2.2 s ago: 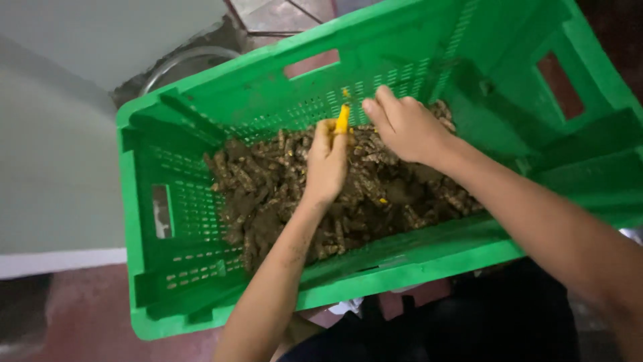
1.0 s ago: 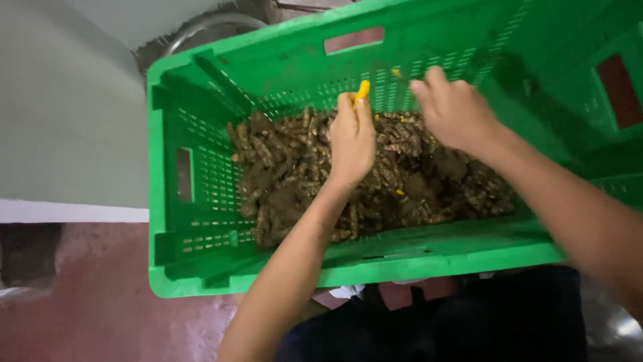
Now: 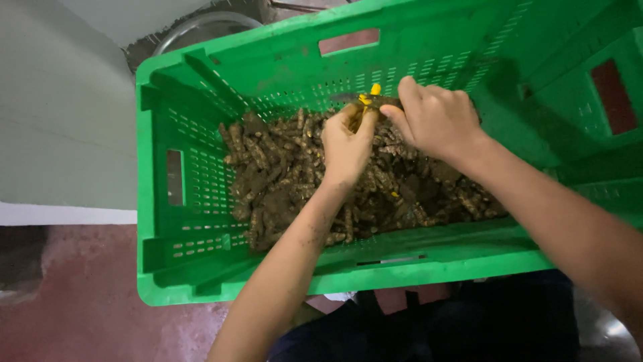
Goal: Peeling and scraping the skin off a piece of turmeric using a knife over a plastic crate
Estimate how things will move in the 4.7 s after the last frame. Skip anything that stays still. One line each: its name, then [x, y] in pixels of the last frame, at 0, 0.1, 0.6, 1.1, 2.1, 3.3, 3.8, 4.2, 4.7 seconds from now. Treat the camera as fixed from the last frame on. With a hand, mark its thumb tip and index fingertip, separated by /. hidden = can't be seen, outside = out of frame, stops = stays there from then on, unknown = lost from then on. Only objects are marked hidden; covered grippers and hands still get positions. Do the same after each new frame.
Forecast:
peeled yellow turmeric root: [373, 102] [372, 102] [376, 107] [375, 86] [378, 79] [379, 76] [376, 83] [378, 84] [372, 82]
small dark-handled knife: [380, 102] [381, 100] [407, 68] [417, 92] [382, 89] [393, 89] [381, 104] [406, 73] [379, 103]
left hand: [372, 113]/[374, 117] [375, 108]/[380, 112] [372, 98]/[364, 103] [368, 94]/[366, 88] [391, 114]/[379, 79] [387, 106]/[384, 72] [387, 106]/[386, 66] [386, 110]/[379, 72] [387, 110]/[375, 71]
right hand: [384, 110]/[411, 98] [384, 107]/[412, 94] [405, 78]/[424, 89] [399, 73]/[396, 95] [392, 100]/[406, 91] [408, 97]/[419, 99] [397, 110]/[411, 110] [418, 83]/[433, 90] [393, 112]/[402, 109]

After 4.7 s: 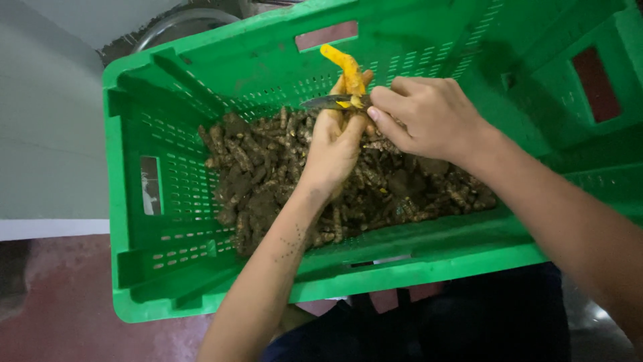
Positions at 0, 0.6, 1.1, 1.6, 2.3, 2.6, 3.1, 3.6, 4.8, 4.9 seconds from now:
peeled yellow turmeric root: [353, 80] [356, 81] [375, 85] [358, 71] [349, 83] [358, 77] [359, 76] [360, 74] [371, 88] [368, 88]
small dark-handled knife: [360, 103] [361, 99] [400, 53] [362, 97] [367, 82] [359, 85] [359, 93] [382, 61] [404, 59] [393, 67]
left hand: [369, 110]/[355, 69] [365, 107]/[368, 102] [376, 112]/[381, 80] [362, 107]/[351, 69] [350, 99]/[357, 80] [352, 105]/[362, 94] [354, 101]/[367, 90] [356, 99]/[362, 70] [369, 117]/[368, 84] [368, 117]/[367, 85]
right hand: [375, 112]/[385, 109] [375, 109]/[381, 105] [404, 66]/[421, 74] [379, 107]/[384, 105] [381, 93]/[396, 102] [379, 98]/[374, 92] [376, 110]/[373, 102] [397, 85]/[401, 82] [413, 77]/[401, 65] [407, 85]/[397, 72]

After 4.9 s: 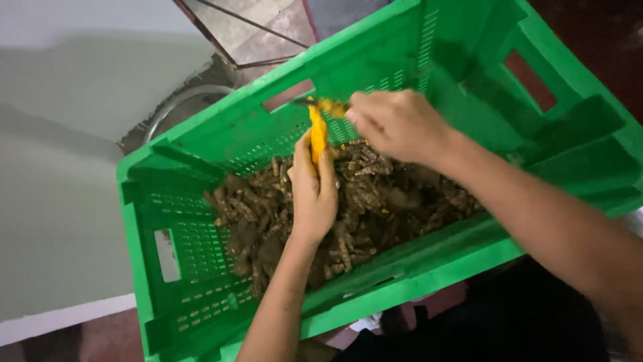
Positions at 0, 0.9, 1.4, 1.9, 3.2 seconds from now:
peeled yellow turmeric root: [318, 133] [315, 138] [310, 139] [312, 137] [289, 126]
small dark-handled knife: [340, 109] [312, 153] [338, 94] [310, 152] [371, 133]
left hand: [325, 157]/[318, 130] [317, 154]/[324, 150] [305, 147]/[323, 130] [305, 149]/[320, 146] [275, 131]/[302, 157]
right hand: [354, 121]/[345, 111] [332, 159]/[327, 147] [351, 109]/[357, 106] [328, 158]/[315, 145] [370, 140]/[392, 155]

